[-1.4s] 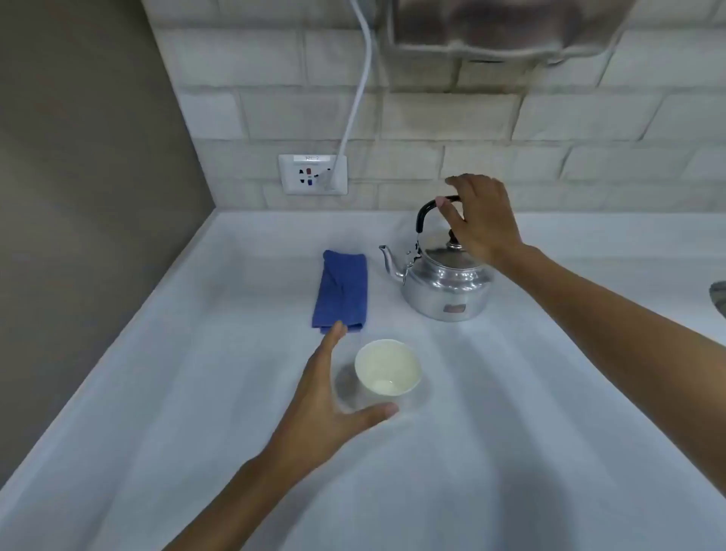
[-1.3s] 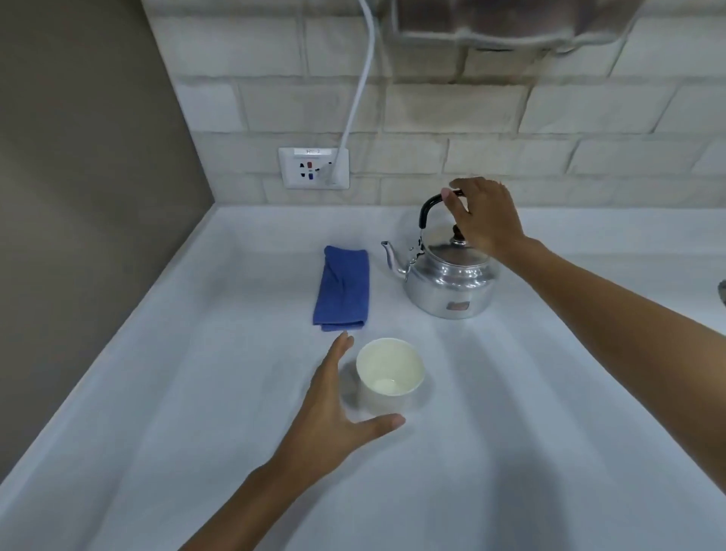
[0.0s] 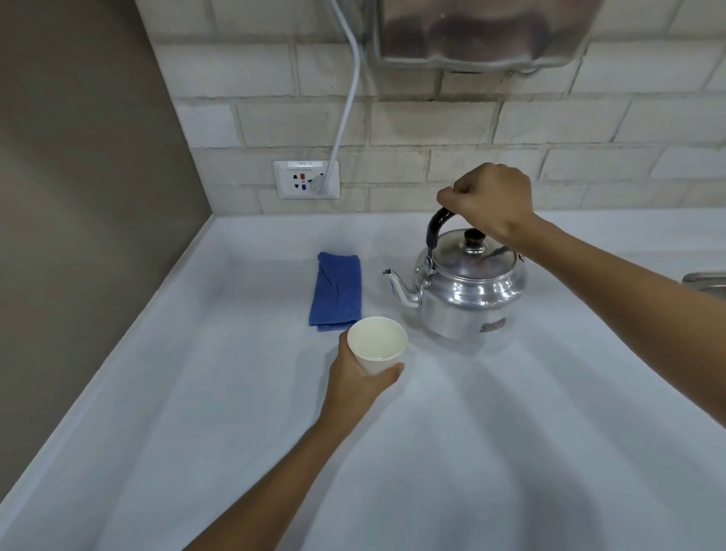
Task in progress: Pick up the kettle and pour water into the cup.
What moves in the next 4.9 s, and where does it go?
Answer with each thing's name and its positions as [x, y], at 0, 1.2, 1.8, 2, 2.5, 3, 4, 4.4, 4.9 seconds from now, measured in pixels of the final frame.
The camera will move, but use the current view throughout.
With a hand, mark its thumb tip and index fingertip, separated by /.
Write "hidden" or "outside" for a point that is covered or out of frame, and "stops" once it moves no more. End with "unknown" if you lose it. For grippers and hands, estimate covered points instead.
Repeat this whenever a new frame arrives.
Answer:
silver kettle with black handle: [470, 291] [482, 293] [483, 288] [482, 287] [486, 283] [492, 280] [497, 271] [502, 265] [503, 263]
right hand: [450, 194]/[474, 210] [432, 220]/[456, 228] [431, 218]/[455, 225] [429, 219]/[453, 226] [432, 216]/[456, 224] [436, 214]/[459, 221] [441, 205]/[465, 212] [444, 199]/[470, 207] [445, 196]/[470, 205]

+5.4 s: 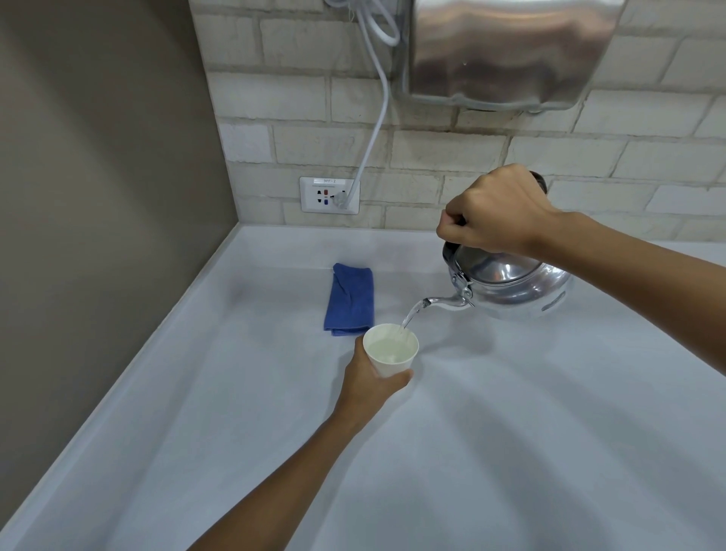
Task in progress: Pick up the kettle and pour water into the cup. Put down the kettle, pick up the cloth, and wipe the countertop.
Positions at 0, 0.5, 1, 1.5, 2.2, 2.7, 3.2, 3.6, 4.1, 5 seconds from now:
silver kettle with black handle: [513, 275] [498, 300] [466, 302] [453, 294] stops
folded blue cloth: [351, 300] [351, 300] [351, 300] [351, 300] [351, 300] [351, 300] [352, 304] [345, 353] [326, 372] [308, 466]
left hand: [412, 374]/[382, 335] [415, 373]/[381, 334] [417, 372]/[379, 334] [416, 372]/[378, 333] [415, 374]/[380, 335] [345, 306]/[339, 280] [366, 287]/[355, 272] [363, 345]/[367, 315] [338, 351]/[332, 326] [321, 435]/[314, 395]
right hand: [462, 212]/[485, 220] [461, 225]/[485, 235] [468, 217]/[484, 234] [449, 220]/[465, 230] [444, 214]/[453, 220] [445, 377]/[452, 350] [446, 377]/[455, 346] [439, 380]/[451, 349] [437, 382]/[451, 354] [437, 385]/[454, 356]

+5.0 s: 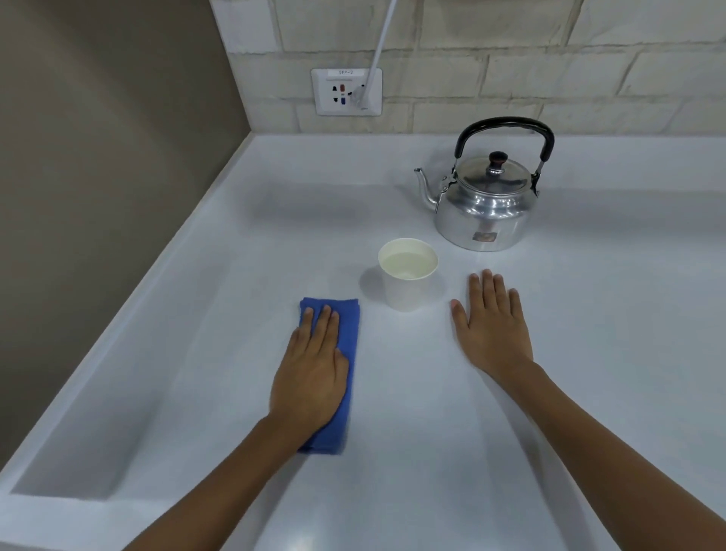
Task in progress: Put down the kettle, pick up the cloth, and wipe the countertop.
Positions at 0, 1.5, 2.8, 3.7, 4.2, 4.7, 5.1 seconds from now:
folded blue cloth: [324, 371] [403, 389] [463, 304] [503, 329] [504, 362] [414, 406] [411, 401]
left hand: [334, 345]/[328, 308] [337, 322]/[320, 290] [339, 323]/[322, 290] [341, 324]/[322, 290] [342, 325]/[323, 292] [347, 321]/[331, 288] [447, 416]/[409, 373]
right hand: [458, 303]/[480, 274] [366, 373]/[394, 327] [442, 299]/[438, 267] [487, 331]/[482, 294] [492, 358]/[487, 334] [427, 341]/[428, 305] [464, 294]/[470, 269]

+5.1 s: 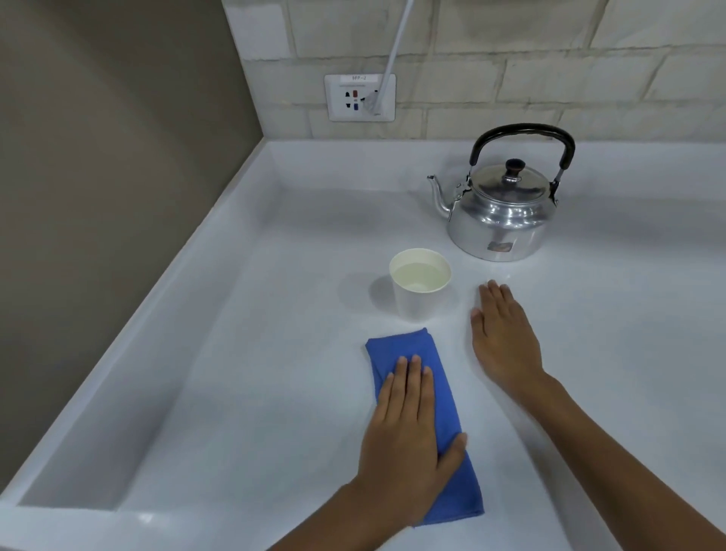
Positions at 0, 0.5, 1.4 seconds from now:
folded blue cloth: [422, 420] [339, 330] [369, 252]
left hand: [460, 438]/[420, 390] [367, 321]/[346, 283] [385, 248]/[388, 223]

